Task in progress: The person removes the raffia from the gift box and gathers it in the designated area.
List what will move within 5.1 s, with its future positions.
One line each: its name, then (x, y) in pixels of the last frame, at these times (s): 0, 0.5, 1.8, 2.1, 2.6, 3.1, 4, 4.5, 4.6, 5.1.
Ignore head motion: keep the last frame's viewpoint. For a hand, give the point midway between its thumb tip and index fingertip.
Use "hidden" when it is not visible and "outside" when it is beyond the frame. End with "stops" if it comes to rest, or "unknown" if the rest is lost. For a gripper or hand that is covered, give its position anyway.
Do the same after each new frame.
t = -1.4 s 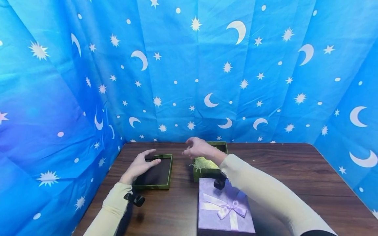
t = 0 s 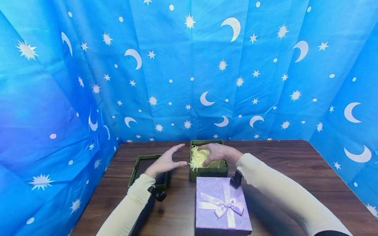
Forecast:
pale yellow raffia bundle: (204, 159) (203, 158) (203, 158) (204, 158) (204, 158) (206, 159) (206, 160) (207, 158) (207, 157) (209, 153)
right hand: (202, 158) (204, 160) (206, 160) (206, 161) (206, 162) (208, 161) (209, 157) (210, 151) (211, 149) (213, 142)

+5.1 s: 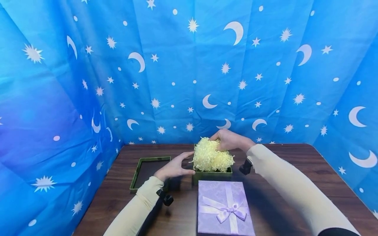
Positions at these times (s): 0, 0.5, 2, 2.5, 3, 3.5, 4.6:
pale yellow raffia bundle: (212, 156) (214, 152) (232, 143) (242, 146) (251, 150) (257, 155) (269, 166)
right hand: (216, 145) (219, 141) (242, 133) (253, 136) (261, 141) (267, 146) (281, 157)

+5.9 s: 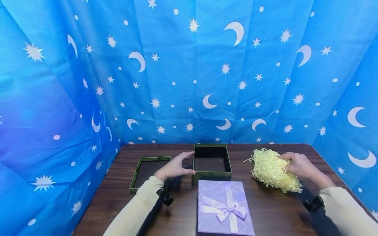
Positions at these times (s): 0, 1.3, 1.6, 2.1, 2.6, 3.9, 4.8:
left hand: (198, 161) (197, 162) (197, 161) (197, 162) (194, 162) (196, 186) (197, 194)
right hand: (285, 164) (285, 168) (284, 167) (282, 164) (279, 159) (256, 175) (248, 188)

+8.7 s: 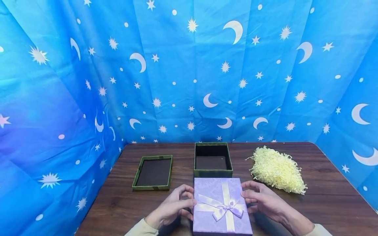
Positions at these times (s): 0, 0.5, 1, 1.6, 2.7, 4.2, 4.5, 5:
purple gift box lid with bow: (221, 205) (220, 205) (220, 204) (219, 201) (217, 191) (218, 188) (216, 190) (214, 193)
left hand: (198, 196) (198, 195) (198, 195) (197, 192) (194, 183) (192, 187) (192, 189) (190, 193)
right hand: (243, 189) (243, 188) (242, 188) (242, 184) (246, 175) (250, 188) (249, 194) (246, 204)

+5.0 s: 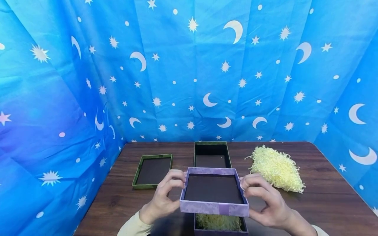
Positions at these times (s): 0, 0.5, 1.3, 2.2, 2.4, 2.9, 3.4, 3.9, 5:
purple gift box lid with bow: (214, 191) (214, 191) (213, 192) (213, 191) (214, 190) (214, 190) (215, 190) (214, 189) (195, 187)
left hand: (190, 191) (189, 192) (186, 192) (187, 192) (187, 192) (188, 192) (188, 185) (189, 179) (174, 179)
right hand: (246, 201) (247, 204) (249, 182) (241, 180) (241, 182) (241, 182) (241, 182) (239, 182) (220, 180)

